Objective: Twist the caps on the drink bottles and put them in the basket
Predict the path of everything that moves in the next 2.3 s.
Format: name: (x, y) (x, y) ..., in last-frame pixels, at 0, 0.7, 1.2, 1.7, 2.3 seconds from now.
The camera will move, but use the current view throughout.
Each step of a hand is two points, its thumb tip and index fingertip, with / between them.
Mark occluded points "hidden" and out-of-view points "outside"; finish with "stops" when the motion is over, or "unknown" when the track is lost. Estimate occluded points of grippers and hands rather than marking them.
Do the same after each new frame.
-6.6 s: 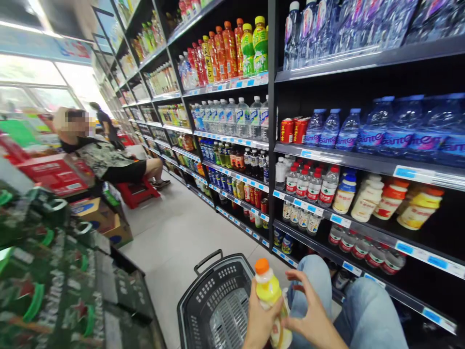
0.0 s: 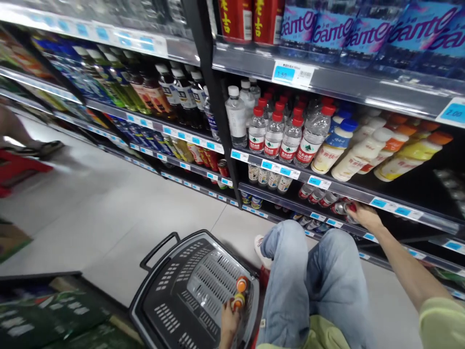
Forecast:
yellow drink bottle with orange cap: (238, 302) (234, 340) (234, 340) (234, 340) hidden
water bottle with red cap: (340, 207) (353, 282) (323, 348) outside outside
water bottle with red cap: (352, 211) (384, 301) outside outside outside
left hand: (233, 308)/(236, 301) (328, 340)/(317, 290) outside/(322, 309) outside/(317, 348) (252, 343)/(249, 344)
right hand: (347, 209)/(349, 206) (367, 270)/(382, 276) (326, 334)/(332, 329) unknown

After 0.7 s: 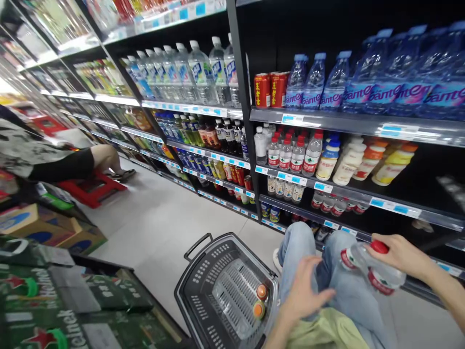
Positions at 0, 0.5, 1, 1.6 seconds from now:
water bottle with red cap: (354, 258) (332, 314) (322, 317) (278, 295)
water bottle with red cap: (380, 270) (359, 324) (353, 326) (345, 329)
left hand: (332, 296)/(323, 261) (349, 334)/(334, 291) (331, 317)/(324, 305) (272, 284)/(270, 286)
right hand: (363, 245)/(378, 252) (331, 294)/(339, 297) unknown

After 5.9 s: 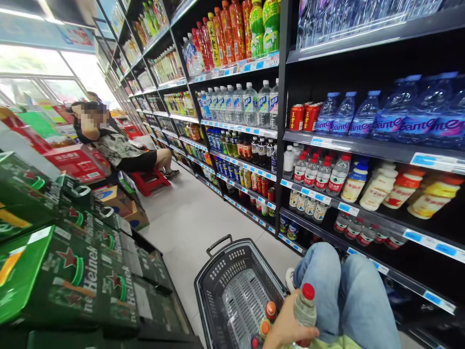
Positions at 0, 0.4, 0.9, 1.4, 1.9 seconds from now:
water bottle with red cap: (305, 315) (292, 310) (293, 309) (254, 288) (237, 323)
left hand: (319, 343)/(309, 301) (303, 316)/(301, 298) (292, 287)/(288, 287) (247, 277)/(246, 282) (243, 336)/(241, 328)

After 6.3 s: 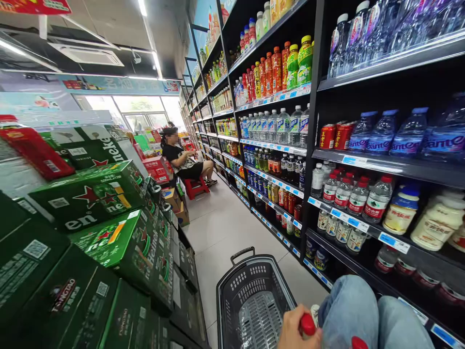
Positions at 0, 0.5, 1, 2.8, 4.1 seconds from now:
water bottle with red cap: (310, 334) (299, 330) (303, 308) hidden hidden
left hand: (322, 336)/(311, 326) (285, 292)/(283, 301) (290, 265)/(285, 264) unknown

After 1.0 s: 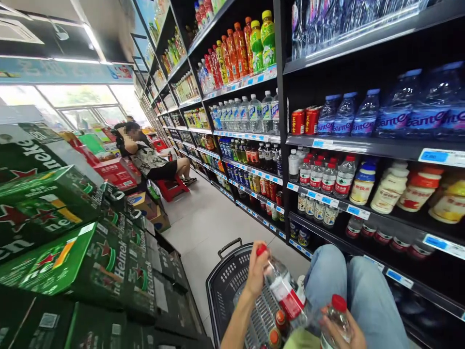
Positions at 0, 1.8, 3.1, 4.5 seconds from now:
water bottle with red cap: (282, 286) hidden hidden (267, 304)
water bottle with red cap: hidden (344, 346) (320, 322) (297, 287)

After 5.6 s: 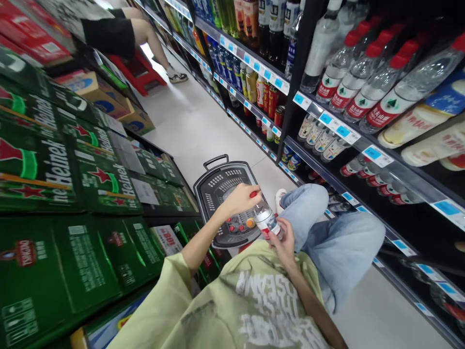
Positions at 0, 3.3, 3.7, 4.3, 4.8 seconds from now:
water bottle with red cap: (266, 218) hidden (221, 229) stops
water bottle with red cap: hidden (322, 228) (295, 228) (282, 231) (286, 226)
left hand: (259, 194)/(252, 200) (285, 233)/(284, 209) (277, 232)/(275, 216) (264, 227)/(276, 231) (278, 235)/(275, 224)
right hand: (269, 230)/(276, 220) (355, 214)/(354, 221) (323, 217)/(320, 219) (299, 214)/(296, 214) (302, 206)/(301, 207)

